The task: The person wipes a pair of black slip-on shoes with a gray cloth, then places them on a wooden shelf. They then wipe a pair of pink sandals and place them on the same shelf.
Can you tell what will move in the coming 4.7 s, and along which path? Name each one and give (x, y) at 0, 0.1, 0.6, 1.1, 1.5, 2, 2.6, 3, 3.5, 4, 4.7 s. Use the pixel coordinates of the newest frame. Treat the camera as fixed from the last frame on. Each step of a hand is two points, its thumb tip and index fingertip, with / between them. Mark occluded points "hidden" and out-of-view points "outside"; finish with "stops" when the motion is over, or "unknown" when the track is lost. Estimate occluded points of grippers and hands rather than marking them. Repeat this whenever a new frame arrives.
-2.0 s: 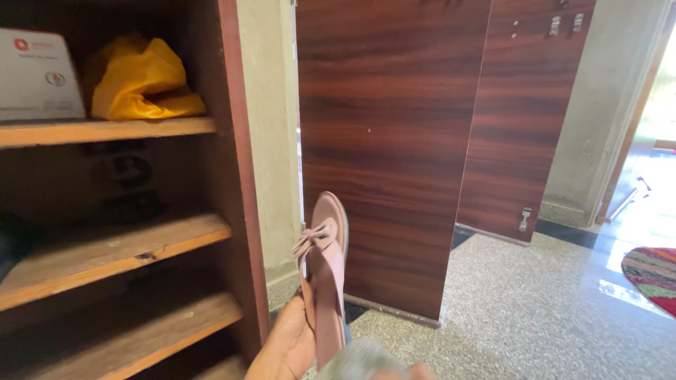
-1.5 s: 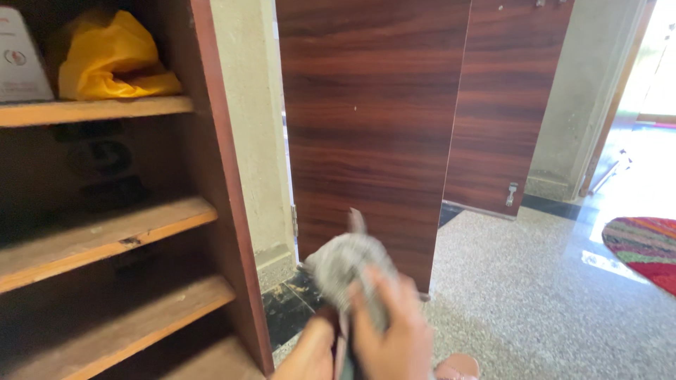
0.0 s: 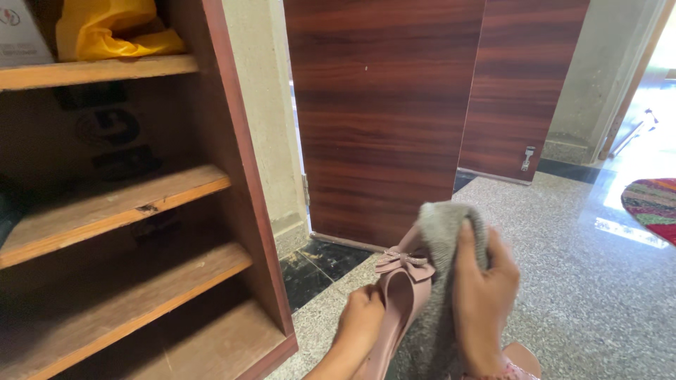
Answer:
pink sandal with bow: (399, 301) (387, 301) (330, 256) (232, 225) (120, 233) (83, 210) (69, 195) (27, 182) (48, 183) (85, 200) (85, 200)
gray cloth: (446, 264) (421, 265) (361, 316) (416, 266) (391, 224) (270, 222) (241, 240) (256, 249) (279, 258) (387, 281) (535, 359)
left hand: (374, 289)/(382, 297) (369, 287)/(374, 299) (307, 256)/(324, 269) (239, 201)/(254, 200) (132, 229)/(133, 216) (90, 208)/(90, 202) (69, 182)/(38, 176) (87, 222)/(66, 198) (108, 236)/(77, 198) (202, 241)/(169, 196) (436, 338)/(447, 293)
right hand: (468, 232)/(465, 230) (442, 253)/(454, 244) (401, 293)/(410, 278) (436, 254)/(442, 243) (411, 220)/(419, 203) (273, 192)/(285, 172) (246, 215)/(258, 194) (260, 221)/(269, 201) (281, 213)/(289, 194) (393, 214)/(397, 199) (563, 327)/(547, 325)

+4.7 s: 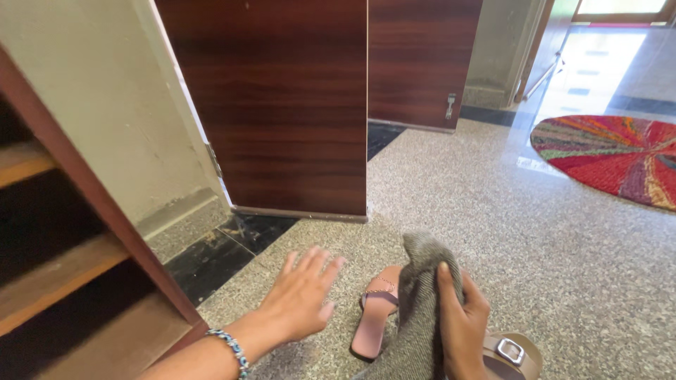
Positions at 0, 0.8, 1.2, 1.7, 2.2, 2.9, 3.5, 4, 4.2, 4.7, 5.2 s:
pink sandal with bow: hidden hidden hidden (404, 276) (320, 263) (261, 309) (261, 296) (220, 282) (229, 272) (233, 276) (203, 279)
gray cloth: (420, 306) (449, 331) (465, 335) (465, 325) (433, 307) (279, 278) (279, 313) (237, 361) (256, 322) (247, 319) (225, 318)
left hand: (327, 304)/(338, 255) (419, 337)/(424, 329) (433, 349)/(434, 346) (397, 294)/(393, 286) (290, 233)/(293, 232) (245, 294)/(263, 280) (252, 297)/(264, 289) (198, 274)/(208, 258) (222, 287)/(218, 257) (207, 280)/(238, 265) (179, 260)/(226, 258)
right hand: (444, 271)/(433, 270) (472, 313)/(463, 307) (491, 324)/(477, 321) (501, 312)/(480, 302) (462, 285)/(434, 276) (294, 263)/(307, 247) (300, 305)/(312, 280) (224, 375)/(219, 347) (271, 327)/(275, 296) (249, 326)/(260, 278) (234, 328)/(230, 280)

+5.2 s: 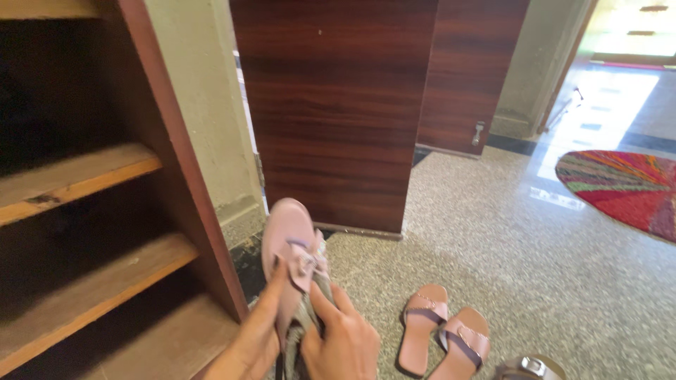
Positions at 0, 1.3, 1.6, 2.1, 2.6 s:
pink sandal with bow: (294, 280) (304, 323) (283, 334) (288, 330) (293, 324)
gray cloth: (308, 317) (314, 237) (280, 272) (287, 257) (299, 250)
left hand: (280, 260)/(309, 263) (292, 274)/(313, 273) (269, 281)/(292, 281) (286, 278)/(309, 279) (275, 263)/(319, 270)
right hand: (316, 327)/(313, 282) (324, 234)/(330, 211) (280, 273)/(290, 247) (294, 262)/(299, 239) (305, 253)/(310, 227)

